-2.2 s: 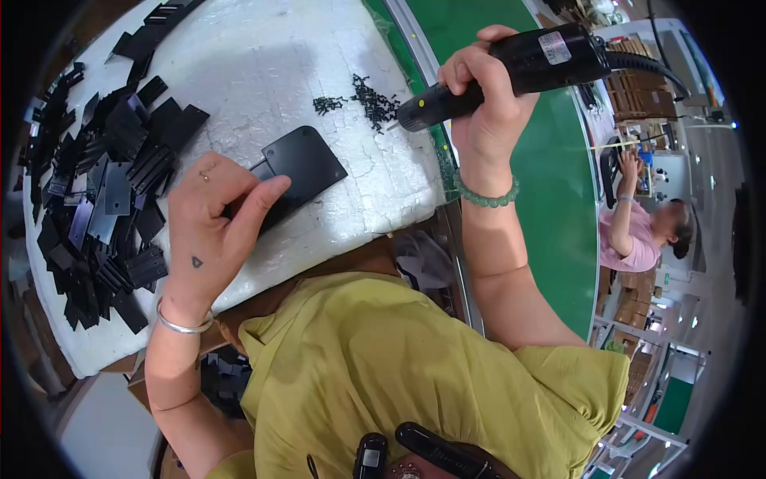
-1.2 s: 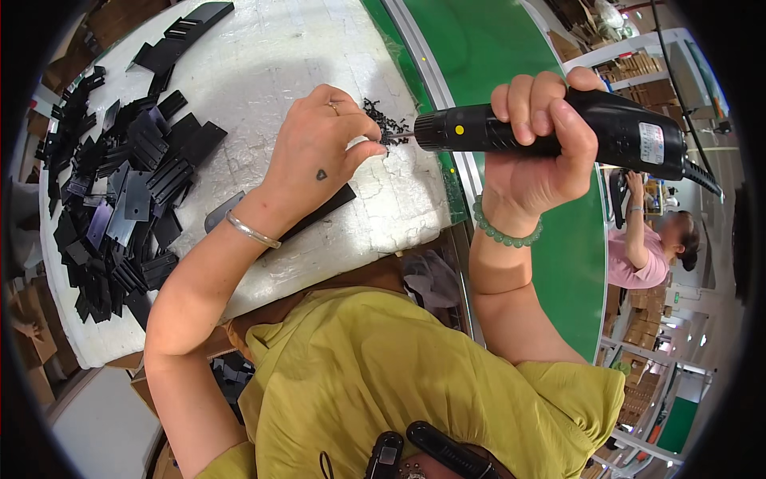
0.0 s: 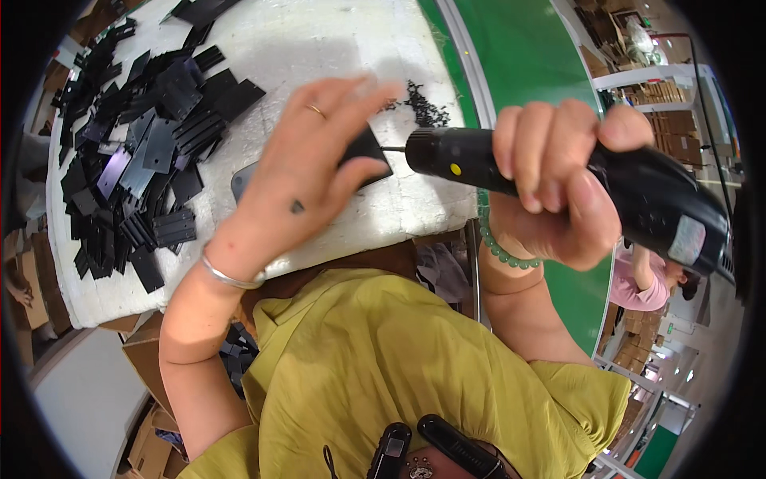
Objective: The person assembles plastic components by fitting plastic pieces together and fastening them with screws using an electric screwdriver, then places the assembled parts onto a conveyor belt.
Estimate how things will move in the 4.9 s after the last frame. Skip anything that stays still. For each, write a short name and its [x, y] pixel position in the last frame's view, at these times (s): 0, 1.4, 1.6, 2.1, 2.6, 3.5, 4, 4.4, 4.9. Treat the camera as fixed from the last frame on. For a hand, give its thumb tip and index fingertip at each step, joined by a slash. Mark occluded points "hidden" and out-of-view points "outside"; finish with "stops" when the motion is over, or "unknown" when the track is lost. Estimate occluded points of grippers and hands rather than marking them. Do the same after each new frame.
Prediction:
black electric screwdriver: [569, 177] [452, 165] [454, 122] [480, 166] [382, 119] [451, 83] [553, 131] [561, 138] [620, 193]
black plastic panel assembly: [341, 162] [310, 139] [292, 78] [338, 195] [50, 267] [66, 274] stops
black plastic panel assembly: [206, 10] [206, 10] [206, 10] [206, 10] [206, 10] outside [315, 190] [336, 188] [358, 182]
left hand: [373, 144]/[392, 96] [301, 141]/[283, 108] [270, 108]/[247, 71] [144, 216]/[221, 205] [47, 306]/[47, 297] [232, 10]/outside [281, 228]/[302, 152] [328, 236]/[339, 144] [415, 155]/[427, 149]
right hand: [585, 195]/[626, 127] [485, 151]/[485, 75] [440, 118]/[450, 29] [391, 264]/[387, 112] [347, 107]/[343, 56] [442, 85]/[414, 43] [543, 115]/[548, 69] [539, 111]/[554, 91] [627, 189]/[641, 138]

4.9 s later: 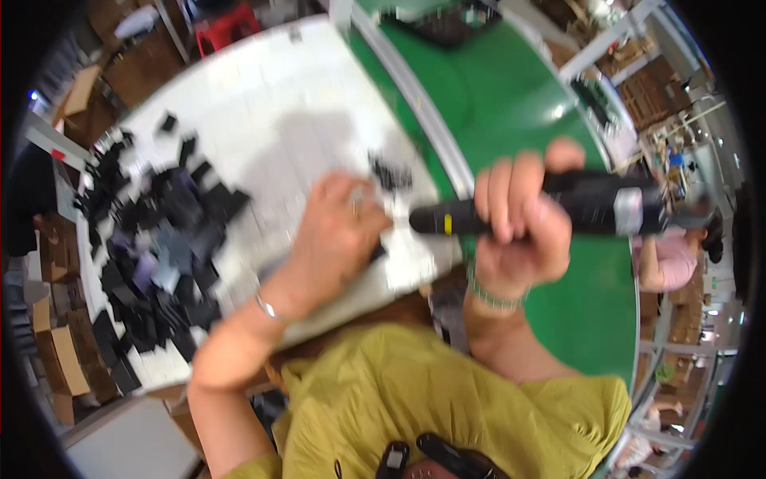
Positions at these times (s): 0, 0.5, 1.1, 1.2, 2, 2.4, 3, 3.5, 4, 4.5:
black electric screwdriver: [539, 208] [532, 269] [419, 241] [429, 236] [442, 230] [443, 237] [438, 235] [362, 238] [311, 238] [405, 151]
black plastic panel assembly: [369, 251] [369, 251] [369, 251] [369, 251] [369, 251] [369, 251] [341, 256] [351, 257] [356, 255] [340, 264]
small black cover plate: hidden hidden hidden hidden [249, 258] [323, 267] [320, 270] [328, 266] [325, 267] [315, 273]
left hand: [377, 227]/[383, 220] [377, 245]/[376, 237] [270, 254]/[243, 207] [255, 253]/[232, 211] [257, 260]/[243, 220] [317, 258]/[314, 247] [313, 258]/[303, 241] [332, 268]/[314, 244] [334, 266]/[317, 245] [324, 275]/[310, 250]
right hand: [540, 203]/[553, 139] [566, 287]/[609, 200] [458, 235]/[467, 148] [465, 229]/[473, 142] [478, 215]/[480, 123] [487, 229]/[486, 163] [481, 229]/[478, 162] [363, 239]/[320, 150] [297, 245]/[278, 203] [346, 148]/[354, 101]

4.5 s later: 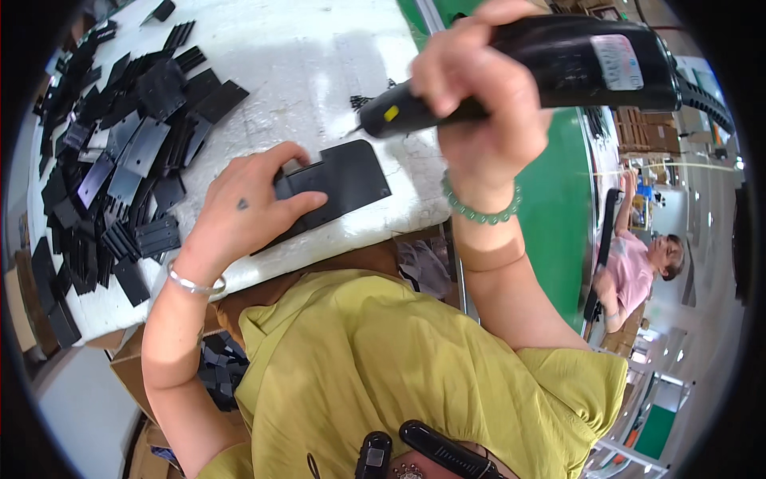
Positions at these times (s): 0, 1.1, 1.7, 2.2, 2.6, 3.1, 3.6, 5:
black electric screwdriver: [521, 74] [589, 169] [499, 224] [443, 241] [428, 253] [502, 176] [479, 135] [474, 67]
black plastic panel assembly: [321, 192] [324, 189] [324, 189] [330, 181] [335, 183] [308, 130] [381, 167] hidden
small black cover plate: [309, 194] hidden [309, 196] [308, 193] [309, 194] [258, 164] hidden hidden
left hand: [317, 198]/[303, 166] [398, 157]/[400, 143] [291, 168]/[278, 98] [312, 196]/[291, 164] [313, 196]/[295, 163] [276, 164]/[253, 122] [222, 201]/[266, 166] [91, 387]/[85, 378]
right hand: [460, 39]/[472, 3] [620, 175]/[647, 125] [526, 248]/[575, 166] [407, 268]/[441, 207] [365, 286]/[416, 232] [519, 151]/[508, 68] [399, 214]/[403, 108] [445, 43]/[442, 44]

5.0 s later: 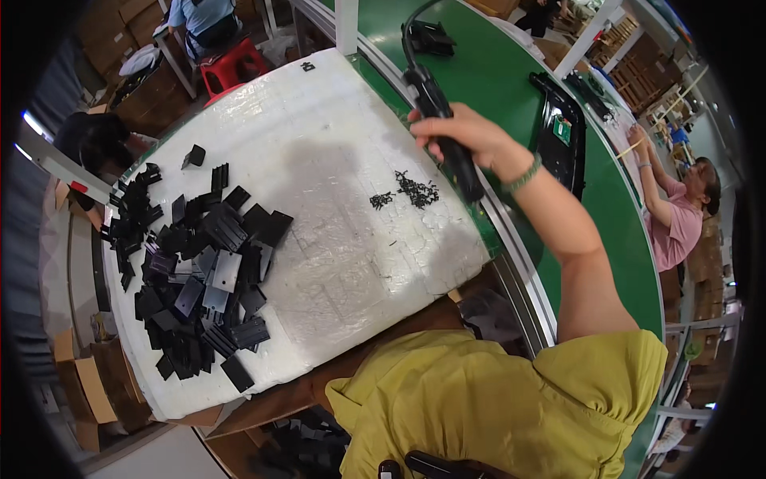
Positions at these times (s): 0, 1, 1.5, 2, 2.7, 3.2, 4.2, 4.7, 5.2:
black electric screwdriver: [445, 132] [413, 127] stops
black plastic panel assembly: hidden [422, 41] [456, 34] [291, 128] [180, 309] [197, 259] [250, 243] [263, 243] [264, 249]
stack of black plastic panels: [429, 38] [425, 33] [456, 26] [293, 108] [297, 124] stops
black slotted hinge bracket: [194, 156] [194, 156] [194, 156] [194, 156] [194, 156] [153, 167] [291, 239] [307, 233] [314, 249]
thin metal pin: hidden hidden hidden hidden hidden [200, 286] [273, 284] [278, 276] [268, 249]
thin metal pin: hidden hidden hidden hidden hidden [204, 292] [270, 288] [289, 281] [290, 292]
left hand: [190, 456]/[184, 449] [219, 314]/[215, 298] [241, 275]/[239, 261] [313, 232]/[312, 221] [138, 320]/[172, 252] [178, 278]/[184, 246] [246, 256]/[234, 227] [258, 287]/[261, 267] [266, 261]/[258, 260]
right hand: [412, 128]/[413, 125] [415, 60]/[435, 38] [457, 60]/[475, 33] [312, 144]/[314, 96] [187, 173]/[182, 148] [171, 182]/[162, 158] [282, 256]/[260, 212] [295, 236]/[279, 212] [298, 252]/[279, 223]

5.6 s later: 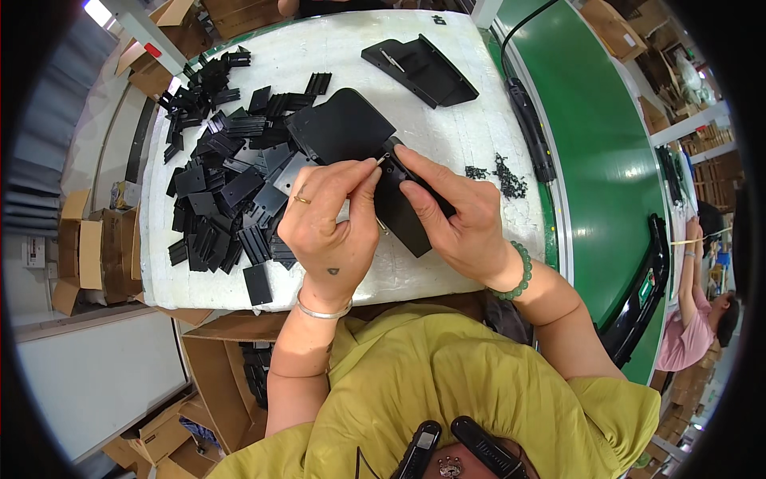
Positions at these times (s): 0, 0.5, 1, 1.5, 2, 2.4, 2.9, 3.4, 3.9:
black electric screwdriver: [530, 129] [530, 129] [530, 129] [530, 129] [530, 129] [530, 129] [529, 128] [601, 156] [589, 152]
black plastic panel assembly: [371, 168] [377, 169] [391, 165] [386, 170] [386, 172] [392, 203] [409, 246] [429, 239] [441, 233]
black slotted hinge bracket: [421, 189] [426, 192] [442, 180] [429, 196] [427, 197] [431, 209] hidden hidden hidden
thin metal pin: [381, 159] [389, 163] [386, 165] [380, 169] [378, 167] [386, 193] [417, 246] [432, 241] hidden
thin metal pin: [382, 226] [392, 223] [402, 220] [398, 183] [404, 181] [403, 216] [399, 250] [416, 248] hidden
left hand: [370, 171]/[369, 164] [376, 176]/[381, 168] [383, 215]/[394, 192] [383, 197]/[388, 188] [382, 200]/[395, 183] [382, 199]/[386, 152] [374, 227]/[378, 217] [411, 275]/[423, 212] [434, 237]/[439, 194]
right hand: [406, 187]/[404, 149] [416, 193]/[410, 154] [427, 180]/[426, 143] [412, 210]/[413, 147] [409, 208]/[410, 147] [425, 225]/[407, 175] [512, 116]/[533, 99] [605, 122]/[607, 102] [580, 118]/[588, 107]

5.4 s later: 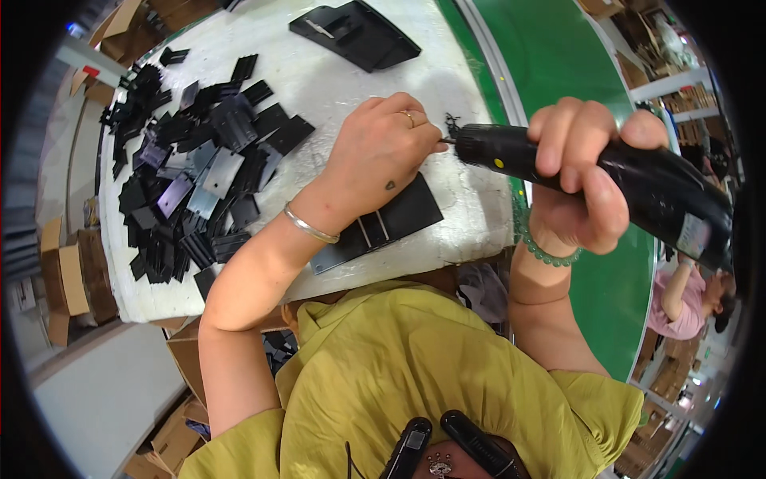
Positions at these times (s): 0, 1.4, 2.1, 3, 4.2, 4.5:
black electric screwdriver: [592, 177] [556, 170] [557, 182] [422, 222] [553, 102] [590, 151]
left hand: [439, 148]/[428, 143] [363, 215]/[366, 188] [368, 211]/[361, 166] [378, 222]/[366, 194] [392, 177]/[391, 152] [427, 154]/[428, 144]
right hand: [595, 178]/[643, 106] [601, 166]/[616, 106] [600, 181]/[618, 118] [378, 228]/[360, 160] [524, 76]/[539, 52] [603, 138]/[622, 82]

